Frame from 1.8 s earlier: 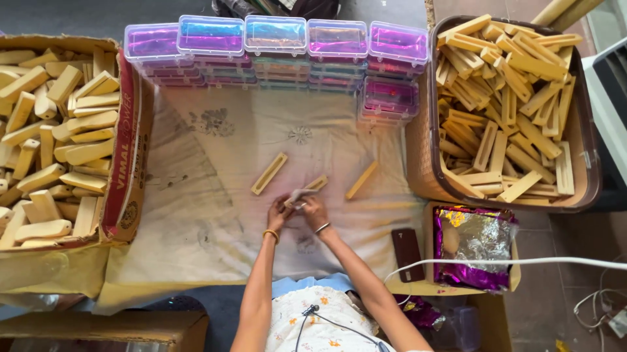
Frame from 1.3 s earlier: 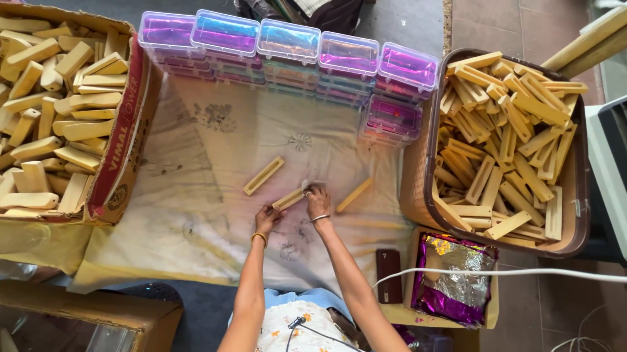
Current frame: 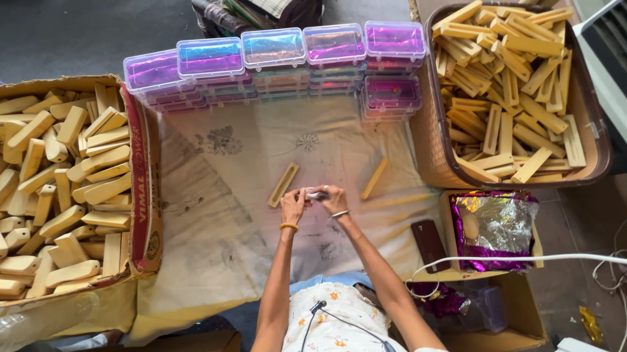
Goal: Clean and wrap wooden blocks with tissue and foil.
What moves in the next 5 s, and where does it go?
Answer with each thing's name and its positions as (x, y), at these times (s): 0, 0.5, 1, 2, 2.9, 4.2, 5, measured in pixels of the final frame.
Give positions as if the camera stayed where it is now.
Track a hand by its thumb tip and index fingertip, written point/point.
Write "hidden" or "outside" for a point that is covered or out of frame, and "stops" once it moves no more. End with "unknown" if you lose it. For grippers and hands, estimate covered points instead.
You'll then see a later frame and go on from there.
white tissue: (315, 194) (321, 198) (330, 197) (315, 196) (333, 191) (332, 194) (323, 190)
right hand: (317, 194)/(312, 189) (324, 197)/(317, 193) (331, 199)/(332, 194) (304, 209)/(305, 190) (343, 187)/(340, 182) (328, 198)/(333, 192) (320, 190)/(322, 183)

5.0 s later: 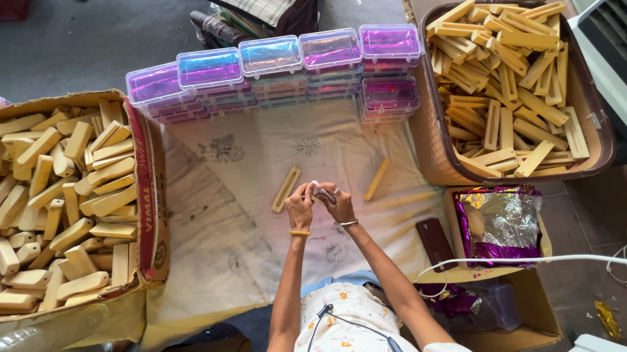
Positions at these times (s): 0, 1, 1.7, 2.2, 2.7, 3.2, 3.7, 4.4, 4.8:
slotted wooden block with a small hole: (313, 193) (303, 210) (294, 210) (311, 198) (287, 196) (312, 199) (321, 193) (318, 199) (329, 206)
white tissue: (321, 192) (319, 210) (327, 207) (324, 224) (310, 217) (312, 194) (298, 218) (295, 221) (305, 222)
left hand: (312, 183)/(311, 185) (289, 203)/(289, 196) (295, 209)/(298, 208) (314, 205)/(310, 203) (298, 195)/(290, 194) (296, 201)/(317, 196) (276, 201)/(313, 193) (273, 204)/(312, 198) (287, 204)/(317, 209)
right hand: (319, 192)/(320, 185) (321, 210)/(319, 203) (340, 209)/(330, 204) (331, 202)/(318, 217) (308, 220)/(311, 213) (305, 202)/(304, 186) (299, 221)/(291, 204) (299, 219)/(289, 209) (300, 226)/(297, 211)

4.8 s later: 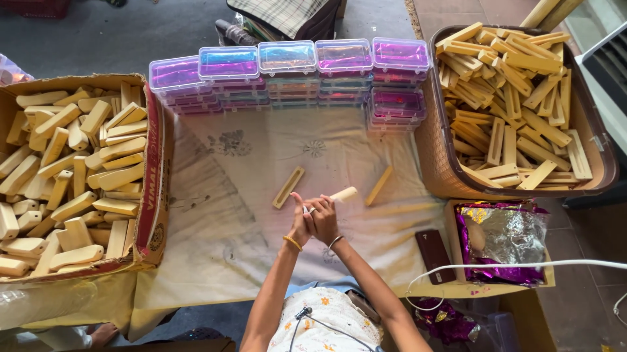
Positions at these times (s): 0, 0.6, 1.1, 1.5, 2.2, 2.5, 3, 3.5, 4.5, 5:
slotted wooden block with a small hole: (333, 199) (316, 203) (322, 198) (320, 209) (321, 206) (320, 204) (322, 197) (321, 207) (312, 212) (313, 211)
white tissue: (309, 209) (331, 197) (318, 201) (333, 202) (338, 190) (340, 189) (311, 193) (334, 196) (316, 208) (325, 207)
left hand: (292, 194)/(321, 202) (290, 192)/(309, 203) (294, 196)/(307, 192) (300, 198)/(314, 206) (303, 202)/(313, 211) (299, 195)/(315, 202) (285, 198)/(307, 190) (297, 194)/(310, 209) (314, 217)/(304, 199) (310, 210)/(299, 197)
right hand: (304, 213)/(302, 198) (311, 204)/(311, 198) (303, 208)/(301, 195) (324, 204)/(327, 201) (343, 186)/(337, 189) (346, 185)/(339, 191) (305, 202)/(295, 194) (326, 197)/(328, 197) (315, 211)/(317, 209) (325, 211)/(324, 208)

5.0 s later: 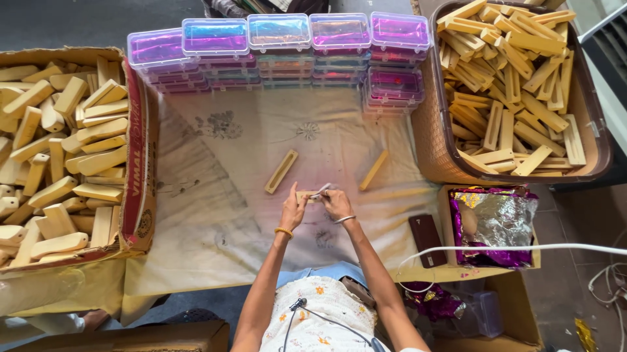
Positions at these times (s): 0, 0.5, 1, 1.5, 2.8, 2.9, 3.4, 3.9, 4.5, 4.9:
slotted wooden block with a small hole: (309, 196) (313, 195) (316, 194) (297, 195) (312, 179) (318, 186) (321, 201) (315, 184) (311, 196) (315, 203)
white tissue: (321, 191) (330, 185) (296, 187) (305, 184) (305, 175) (312, 178) (337, 182) (300, 186) (331, 194) (355, 143)
left hand: (306, 194)/(295, 181) (300, 196)/(295, 184) (288, 189)/(290, 183) (289, 192)/(291, 189) (304, 194)/(301, 189) (305, 192)/(308, 193) (302, 195)/(315, 209) (295, 190)/(296, 185) (288, 182)/(293, 179) (299, 187)/(305, 186)
right hand: (321, 195)/(320, 192) (329, 194)/(329, 189) (293, 202)/(291, 185) (305, 194)/(305, 180) (309, 192)/(306, 182) (311, 193)/(305, 181) (346, 176)/(342, 178) (304, 199)/(302, 185) (333, 185)/(335, 191) (320, 209)/(326, 184)

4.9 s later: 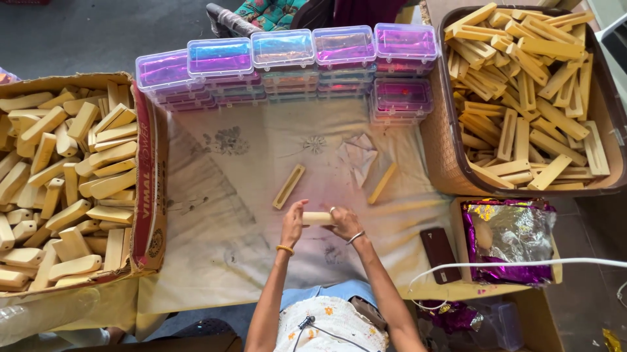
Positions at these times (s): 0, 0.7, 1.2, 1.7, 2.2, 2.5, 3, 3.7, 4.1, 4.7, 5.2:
slotted wooden block with a small hole: (316, 218) (322, 198) (309, 205) (310, 208) (310, 211) (311, 214) (313, 213) (321, 177) (321, 157) stops
slotted wooden block: (288, 186) (307, 207) (310, 210) (310, 213) (310, 216) (311, 219) (313, 218) hidden hidden hidden hidden
silver and orange foil sheet: (513, 233) (513, 233) (513, 233) (513, 233) (513, 233) (513, 233) (513, 233) (513, 233) (513, 233) (513, 233) (488, 178)
left hand: (300, 202)/(307, 201) (295, 212)/(288, 193) (296, 208)/(287, 198) (299, 216)/(297, 206) (302, 219)/(299, 205) (305, 218)/(301, 207) (305, 221)/(303, 208) (304, 234)/(286, 207) (314, 228)/(292, 204) (338, 215)/(312, 197) (335, 211)/(314, 192)
right hand: (322, 224)/(328, 198) (330, 206)/(332, 191) (325, 211)/(320, 198) (319, 213)/(320, 203) (320, 214)/(322, 204) (321, 221)/(318, 206) (324, 220)/(321, 206) (328, 186)/(330, 173) (333, 194)/(340, 176) (493, 177)/(520, 178) (505, 185)/(508, 188)

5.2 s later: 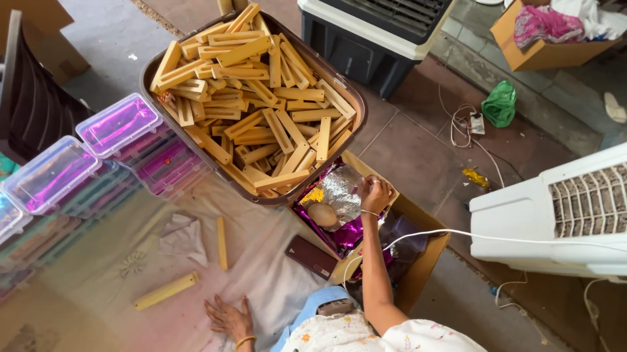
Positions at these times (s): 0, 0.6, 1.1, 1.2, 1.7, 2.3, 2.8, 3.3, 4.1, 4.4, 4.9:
silver and orange foil sheet: (343, 190) (348, 191) (352, 189) (353, 189) (372, 190) (408, 221) (226, 296) (221, 309) (225, 291) (203, 317) (201, 334)
left hand: (246, 295)/(212, 294) (241, 294)/(214, 289) (313, 248)/(315, 240) (337, 233)/(339, 221) (342, 216)/(345, 204) (339, 218)/(344, 205) (264, 269)/(252, 251) (210, 335)/(195, 330) (220, 307)/(197, 294) (184, 312)/(164, 298) (217, 304)/(199, 296)
right hand: (363, 178)/(367, 179) (377, 173)/(379, 174) (378, 169)/(384, 170) (380, 170)/(386, 166) (393, 173)/(393, 170) (426, 206)/(420, 181) (251, 233)/(254, 227) (213, 280)/(213, 266) (235, 298)/(234, 276) (219, 333)/(229, 321) (216, 349)/(209, 339)

